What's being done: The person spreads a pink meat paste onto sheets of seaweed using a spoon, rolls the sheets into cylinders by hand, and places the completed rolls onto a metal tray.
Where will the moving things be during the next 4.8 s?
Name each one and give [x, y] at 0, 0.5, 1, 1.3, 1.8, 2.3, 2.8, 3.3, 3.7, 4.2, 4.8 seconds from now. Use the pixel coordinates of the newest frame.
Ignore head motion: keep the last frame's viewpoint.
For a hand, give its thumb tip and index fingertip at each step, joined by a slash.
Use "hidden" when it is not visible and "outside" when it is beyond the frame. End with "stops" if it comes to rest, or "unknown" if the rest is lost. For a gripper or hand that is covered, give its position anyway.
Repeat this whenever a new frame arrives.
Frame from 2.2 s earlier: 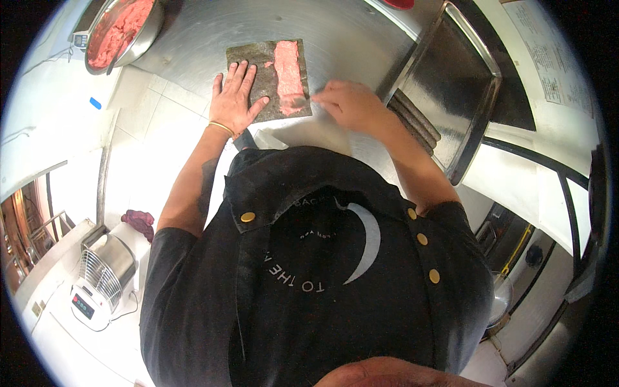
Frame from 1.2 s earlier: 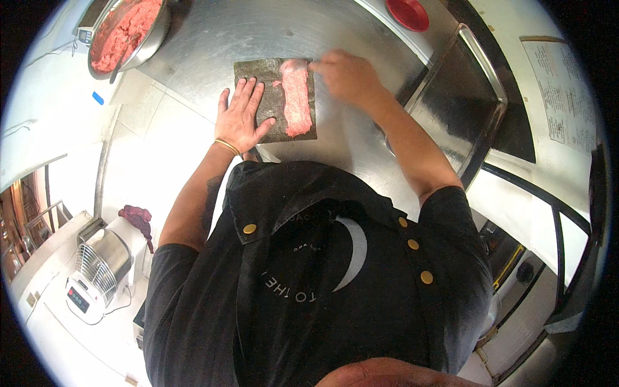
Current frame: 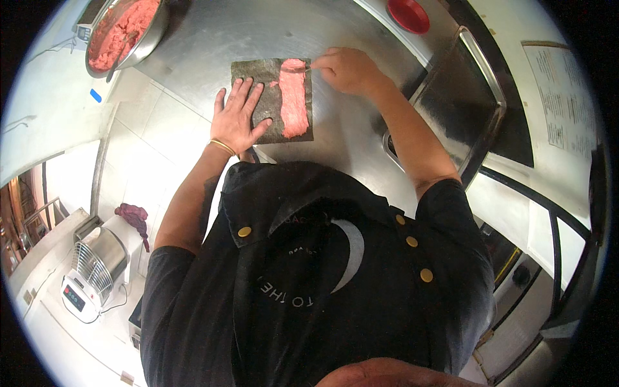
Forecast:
metal spoon: [304, 69] [308, 102] [309, 100] [318, 113] [317, 87] [309, 78] [314, 107] [326, 127] [311, 106] [312, 137] [314, 106]
left hand: [267, 120]/[259, 84] [267, 117]/[258, 82] [266, 115]/[259, 80] [266, 118]/[258, 86] [293, 51]/[301, 58] [296, 51]/[305, 64] [295, 51]/[305, 63] [294, 51]/[302, 63] [296, 55]/[303, 62] [297, 76]/[302, 83] [263, 132]/[267, 115]
right hand: [324, 68]/[316, 67] [329, 108]/[322, 105] [328, 105]/[320, 100] [336, 122]/[328, 113] [328, 101]/[322, 89] [322, 89]/[315, 80] [324, 120]/[318, 109] [339, 144]/[334, 130] [323, 129]/[318, 110] [328, 157]/[322, 142] [329, 123]/[322, 111]

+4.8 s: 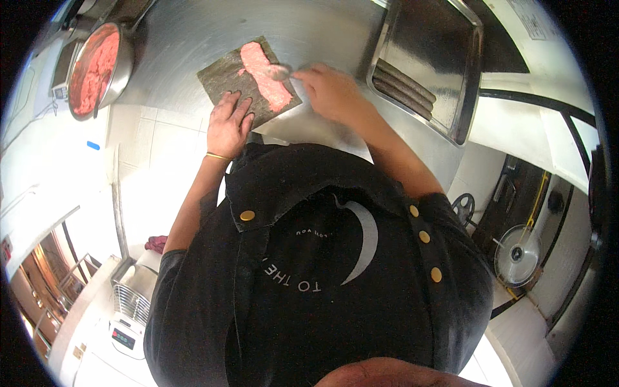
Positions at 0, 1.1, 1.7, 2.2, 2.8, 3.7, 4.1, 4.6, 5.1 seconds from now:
metal spoon: [288, 74] [263, 90] [264, 90] [262, 75] [260, 78] [277, 111] [276, 102] [276, 65] [266, 41]
left hand: [251, 116]/[249, 99] [227, 114]/[239, 91] [226, 114]/[237, 92] [224, 113]/[236, 93] [213, 123]/[230, 99] [213, 118]/[229, 97] [217, 114]/[227, 96] [227, 98]/[220, 86] [225, 98]/[219, 82]
right hand: [308, 84]/[298, 76] [261, 110]/[265, 105] [262, 105]/[266, 99] [255, 104]/[261, 97] [250, 102]/[259, 88] [269, 137]/[278, 125] [279, 125]/[284, 114] [287, 79]/[285, 71] [283, 45]/[274, 41]

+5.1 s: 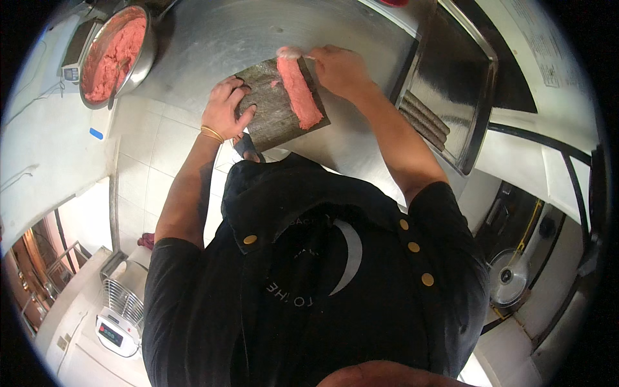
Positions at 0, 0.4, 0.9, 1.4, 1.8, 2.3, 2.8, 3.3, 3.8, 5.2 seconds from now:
metal spoon: [301, 55] [304, 72] [299, 44] [296, 52] [303, 33] [299, 59] [297, 24] [306, 37] [307, 41] [311, 80]
right hand: [317, 63]/[309, 56] [324, 72]/[315, 67] [315, 42]/[310, 39] [312, 46]/[305, 44] [320, 29]/[314, 27] [315, 52]/[308, 51] [314, 19]/[307, 17] [317, 23]/[316, 24] [320, 26]/[318, 27] [326, 70]/[321, 71]

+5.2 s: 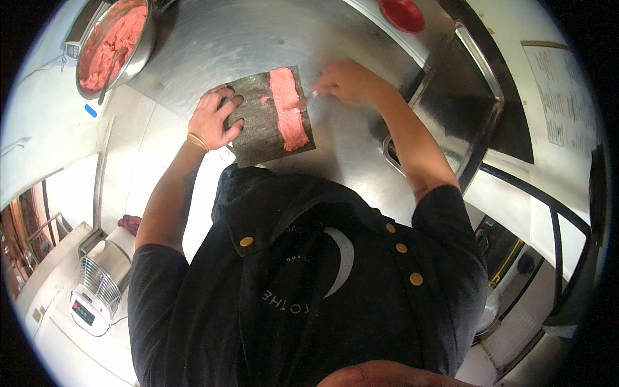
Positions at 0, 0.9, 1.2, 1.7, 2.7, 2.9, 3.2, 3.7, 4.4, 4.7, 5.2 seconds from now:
metal spoon: [307, 98] [303, 103] [304, 111] [301, 110] [313, 148] [305, 129] [305, 120] [306, 104] [306, 142] [303, 116] [313, 156]
right hand: [323, 89]/[319, 89] [319, 96]/[314, 96] [318, 98]/[314, 98] [319, 105]/[311, 106] [332, 138]/[324, 137] [327, 134]/[319, 129] [330, 127]/[319, 121] [328, 110]/[321, 104] [326, 138]/[318, 135] [325, 123]/[319, 117] [322, 181]/[324, 174]

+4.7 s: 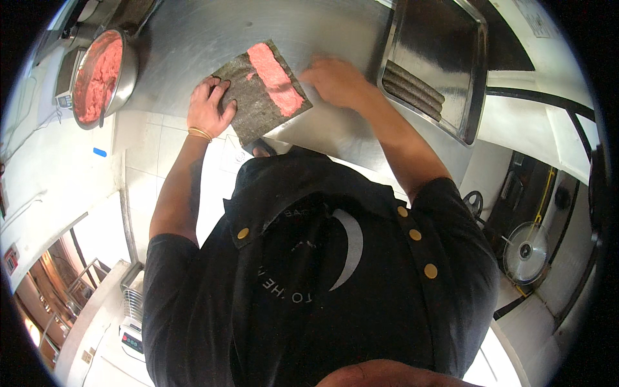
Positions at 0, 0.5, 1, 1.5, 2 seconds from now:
metal spoon: [291, 83] [312, 116] [284, 108] [283, 101] [284, 114]
left hand: [232, 103]/[227, 83] [233, 102]/[232, 85] [238, 106]/[239, 89] stops
right hand: [314, 83]/[307, 80] [329, 138]/[329, 131] [280, 136]/[286, 129] [282, 132]/[288, 121] [271, 144]/[285, 137]

